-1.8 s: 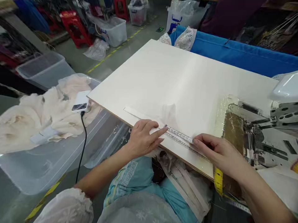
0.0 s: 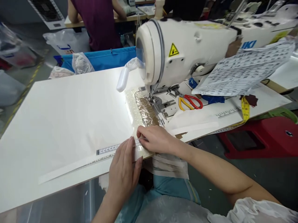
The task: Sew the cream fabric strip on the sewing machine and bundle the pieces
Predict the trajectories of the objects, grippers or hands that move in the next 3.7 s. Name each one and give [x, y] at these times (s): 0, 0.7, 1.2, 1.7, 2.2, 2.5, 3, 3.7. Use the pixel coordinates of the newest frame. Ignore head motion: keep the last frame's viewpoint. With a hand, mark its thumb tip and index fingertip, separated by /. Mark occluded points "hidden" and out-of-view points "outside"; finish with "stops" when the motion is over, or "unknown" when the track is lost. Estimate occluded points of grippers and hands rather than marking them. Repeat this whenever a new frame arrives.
white and yellow tape measure: [133, 144] [159, 135] [171, 132] [172, 132] [186, 147] [199, 158] stops
cream fabric strip: [140, 139] [146, 138] [148, 137] [148, 137] [145, 140] [147, 141] [130, 175] [166, 175]
left hand: [138, 157]/[134, 138] [144, 151]/[143, 138] [144, 151]/[145, 137] [143, 151]/[145, 137] [139, 156]/[138, 141] [110, 168]/[99, 151] [74, 199]/[75, 192] [169, 178]/[175, 181]
right hand: [141, 138]/[138, 137] [169, 130]/[171, 131] [184, 127]/[185, 129] [184, 127]/[185, 129] [198, 139]/[197, 142] [198, 138]/[192, 133] [177, 165]/[171, 165] [177, 181]/[178, 185]

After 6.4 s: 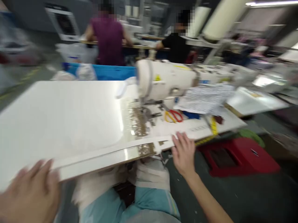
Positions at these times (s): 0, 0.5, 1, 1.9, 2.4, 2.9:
cream fabric strip: [116, 149] [134, 143] [135, 140] [151, 177] hidden hidden
bundle of cream fabric pieces: [153, 173] [153, 173] [153, 173] [156, 171] [152, 210] [99, 179]
right hand: [172, 147]/[171, 137] [178, 142]/[176, 133] [179, 145]/[180, 135] [159, 187]/[159, 185] outside/[157, 213] [134, 174]/[131, 170]

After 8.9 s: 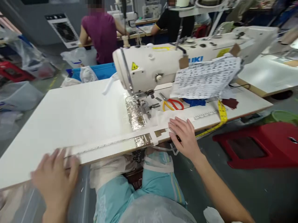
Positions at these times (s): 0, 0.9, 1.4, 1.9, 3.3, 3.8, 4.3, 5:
cream fabric strip: [123, 138] [126, 155] [125, 174] [124, 196] [130, 201] [133, 190] [136, 187] [135, 188]
right hand: [172, 133]/[168, 125] [140, 172]/[134, 171] [127, 199]/[139, 201] [128, 183]/[132, 184] [125, 188]/[139, 184] [133, 184]/[147, 181] [140, 180]/[156, 180] [142, 183]/[153, 186]

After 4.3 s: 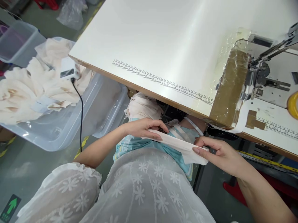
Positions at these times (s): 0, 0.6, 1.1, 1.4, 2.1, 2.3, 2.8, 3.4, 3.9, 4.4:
cream fabric strip: [179, 146] [181, 146] [183, 150] [181, 150] [189, 146] [188, 143] [170, 128] [180, 131] [176, 121] [177, 124]
red and yellow scissors: [293, 105] [293, 105] [293, 105] [293, 105] [293, 105] [293, 105] [293, 105] [293, 105] outside [289, 124]
left hand: [162, 139]/[167, 134] [163, 136]/[161, 135] [163, 133]/[153, 130] [163, 133]/[161, 128] [167, 127]/[164, 126] [167, 120]/[163, 121] [176, 105]/[171, 112] [197, 123]/[189, 126] [196, 105]/[185, 110] [191, 119]/[182, 121]
right hand: [193, 147]/[199, 156] [199, 152]/[202, 161] [202, 163]/[205, 173] [201, 165]/[205, 173] [214, 163]/[216, 167] [210, 157]/[212, 163] [177, 143]/[177, 149] [198, 118]/[196, 123] [295, 107]/[297, 103] [280, 127]/[280, 124]

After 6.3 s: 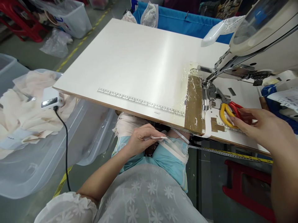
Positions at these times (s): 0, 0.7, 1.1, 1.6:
cream fabric strip: [157, 139] [142, 150] [145, 142] [128, 140]
left hand: [162, 137]/[164, 138] [144, 173]/[145, 173] [145, 136]/[144, 138] [122, 129]/[117, 137]
right hand: [234, 115]/[237, 117] [151, 140]/[147, 137] [139, 152]/[139, 143] [149, 148]/[145, 139]

